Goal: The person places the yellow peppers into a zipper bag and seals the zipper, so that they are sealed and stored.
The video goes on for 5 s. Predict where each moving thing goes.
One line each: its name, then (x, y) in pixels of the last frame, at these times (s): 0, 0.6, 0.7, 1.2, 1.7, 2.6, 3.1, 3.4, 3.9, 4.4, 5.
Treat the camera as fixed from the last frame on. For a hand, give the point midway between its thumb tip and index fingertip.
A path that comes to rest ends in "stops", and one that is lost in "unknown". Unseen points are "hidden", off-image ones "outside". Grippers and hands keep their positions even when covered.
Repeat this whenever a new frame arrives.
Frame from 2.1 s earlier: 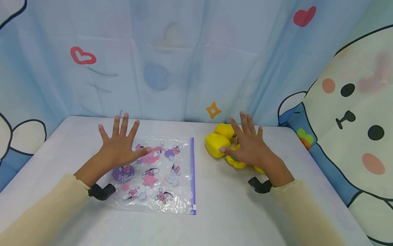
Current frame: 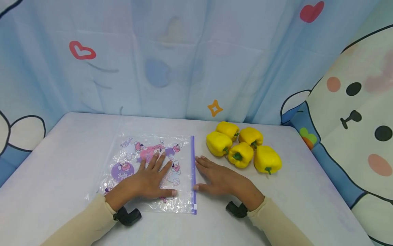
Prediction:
clear printed zipper bag with purple zip: (149, 174) (149, 174) (149, 174) (149, 174) (149, 174) (148, 171) (146, 167) (145, 166) (146, 167) (147, 165) (148, 163)

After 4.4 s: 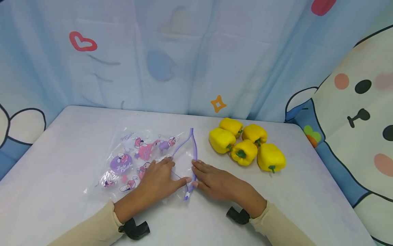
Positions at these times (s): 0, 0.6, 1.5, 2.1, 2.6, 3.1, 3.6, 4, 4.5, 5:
clear printed zipper bag with purple zip: (147, 162) (149, 160) (152, 148) (151, 143) (160, 139) (167, 139) (173, 144) stops
yellow bell pepper: (222, 140) (222, 140) (222, 140) (222, 140) (222, 140) (220, 140) (219, 140) (223, 136) (246, 119) (220, 145)
left hand: (192, 169) (192, 170) (181, 154) (182, 156) (181, 155) (181, 159) (179, 161) (179, 162) (179, 162) (181, 165)

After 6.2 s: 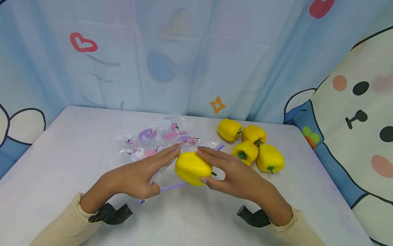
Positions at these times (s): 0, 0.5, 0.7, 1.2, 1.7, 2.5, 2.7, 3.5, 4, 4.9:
clear printed zipper bag with purple zip: (165, 147) (164, 147) (164, 147) (165, 148) (167, 146) (165, 145) (165, 144) (171, 152) (172, 159) (173, 160)
yellow bell pepper: (193, 168) (192, 166) (188, 165) (190, 162) (192, 159) (187, 154) (186, 152) (173, 160) stops
left hand: (180, 166) (179, 162) (180, 163) (181, 164) (183, 164) (180, 163) (178, 160) (167, 155) (169, 156) (172, 159)
right hand: (211, 165) (208, 163) (204, 163) (204, 159) (205, 160) (203, 157) (204, 156) (230, 151) (237, 141) (252, 145)

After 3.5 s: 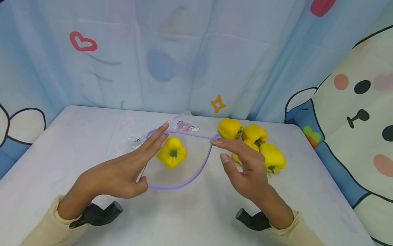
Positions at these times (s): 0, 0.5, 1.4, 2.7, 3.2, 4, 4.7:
clear printed zipper bag with purple zip: (171, 152) (172, 159) (173, 159) (173, 160) (172, 160) (173, 159) (172, 157)
yellow bell pepper: (244, 152) (244, 152) (243, 154) (235, 155) (230, 151) (224, 148) (213, 158)
left hand: (167, 155) (169, 156) (172, 158) (172, 156) (173, 156) (173, 155) (176, 156)
right hand: (230, 150) (237, 141) (252, 144) (244, 149) (242, 145) (240, 141) (231, 150)

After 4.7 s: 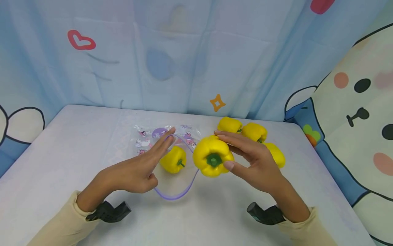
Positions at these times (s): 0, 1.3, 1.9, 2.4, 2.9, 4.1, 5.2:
clear printed zipper bag with purple zip: (172, 156) (170, 152) (167, 149) (167, 149) (170, 151) (168, 163) (168, 164)
yellow bell pepper: (213, 156) (179, 178) (184, 173) (187, 170) (168, 174) stops
right hand: (231, 149) (194, 175) (195, 167) (197, 164) (200, 161) (218, 150) (240, 122)

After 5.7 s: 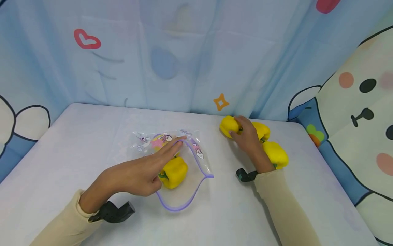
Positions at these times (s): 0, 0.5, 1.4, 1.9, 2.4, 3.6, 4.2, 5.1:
clear printed zipper bag with purple zip: (173, 163) (173, 162) (173, 163) (173, 163) (171, 162) (169, 156) stops
yellow bell pepper: (230, 126) (224, 128) (216, 133) (214, 137) (212, 144) (181, 183) (182, 176) (177, 175)
right hand: (242, 124) (238, 126) (233, 132) (233, 135) (231, 144) (202, 182) (200, 176) (194, 176)

